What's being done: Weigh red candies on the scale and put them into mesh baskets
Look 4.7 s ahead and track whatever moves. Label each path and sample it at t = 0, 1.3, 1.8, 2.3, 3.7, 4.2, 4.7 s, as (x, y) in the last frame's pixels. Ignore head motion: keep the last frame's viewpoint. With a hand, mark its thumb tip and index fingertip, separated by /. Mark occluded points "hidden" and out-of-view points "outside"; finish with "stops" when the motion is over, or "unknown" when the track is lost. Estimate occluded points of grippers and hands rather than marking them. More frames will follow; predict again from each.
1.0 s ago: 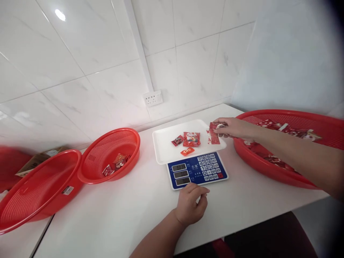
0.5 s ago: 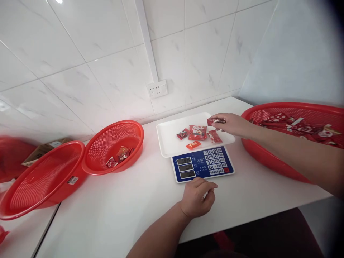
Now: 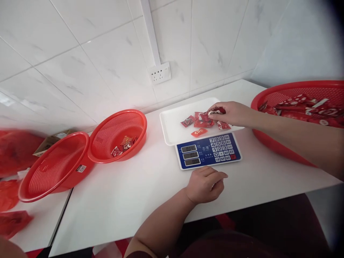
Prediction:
red candy packet with white lettering: (216, 112) (191, 123) stops
left hand: (220, 179)/(228, 178) (219, 178)/(227, 177) (219, 178)/(227, 177) (217, 176)/(226, 175) (215, 174)/(224, 174) (215, 174)/(223, 174) (217, 176)/(225, 175)
right hand: (207, 116)/(207, 115) (247, 108)/(245, 107) unknown

